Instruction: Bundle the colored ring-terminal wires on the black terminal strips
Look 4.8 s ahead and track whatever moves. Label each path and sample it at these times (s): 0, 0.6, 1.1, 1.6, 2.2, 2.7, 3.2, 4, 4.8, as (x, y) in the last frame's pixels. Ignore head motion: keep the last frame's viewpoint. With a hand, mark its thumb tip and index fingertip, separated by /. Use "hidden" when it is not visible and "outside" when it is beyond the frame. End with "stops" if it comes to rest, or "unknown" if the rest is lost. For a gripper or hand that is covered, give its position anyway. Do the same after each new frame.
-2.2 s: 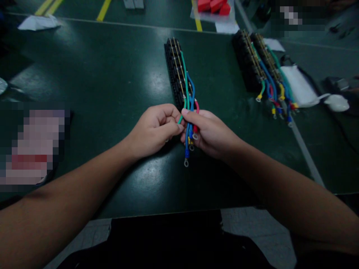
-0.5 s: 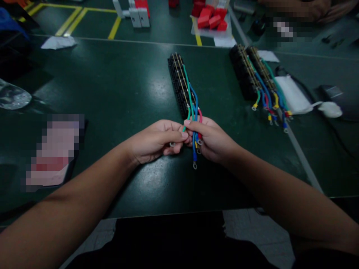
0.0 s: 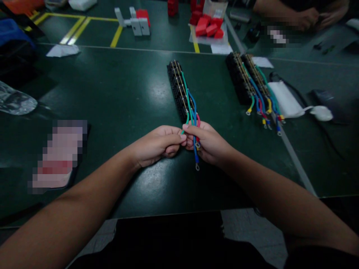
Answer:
left hand: (192, 137)/(185, 145) (190, 137)/(188, 143) (190, 137)/(185, 144) (189, 135)/(191, 142) (191, 137)/(188, 145) (192, 137)/(192, 143) (193, 139)/(188, 146) (193, 138)/(187, 146) (192, 140)/(181, 153)

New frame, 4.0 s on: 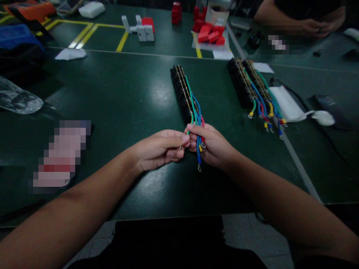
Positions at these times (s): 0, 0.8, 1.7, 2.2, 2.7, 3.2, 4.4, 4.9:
left hand: (195, 139)/(190, 147) (195, 141)/(183, 155) (196, 147)/(177, 154) (188, 147)/(181, 149) (190, 141)/(179, 144) (190, 144)/(182, 143) (186, 148)/(181, 148) (186, 148)/(183, 146)

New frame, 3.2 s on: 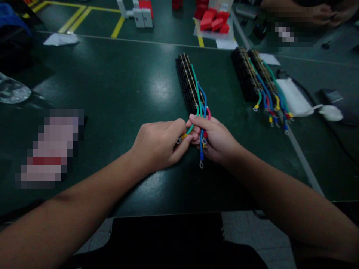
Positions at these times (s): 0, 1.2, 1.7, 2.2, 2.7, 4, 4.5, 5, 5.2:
left hand: (190, 137)/(181, 137) (185, 143)/(180, 142) (186, 143)/(182, 140) (187, 143)/(181, 144) (187, 142)/(180, 145) (188, 143)/(182, 143) stops

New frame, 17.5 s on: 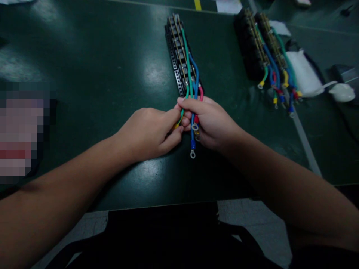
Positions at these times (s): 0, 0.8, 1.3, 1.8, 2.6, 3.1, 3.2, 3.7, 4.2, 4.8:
left hand: (180, 129)/(179, 127) (181, 129)/(178, 125) (180, 129)/(178, 126) (180, 129)/(179, 122) (179, 126)/(174, 131) (186, 123)/(172, 135) (186, 122)/(171, 136) (188, 122)/(172, 138) (186, 123)/(167, 137) (187, 125)/(171, 139)

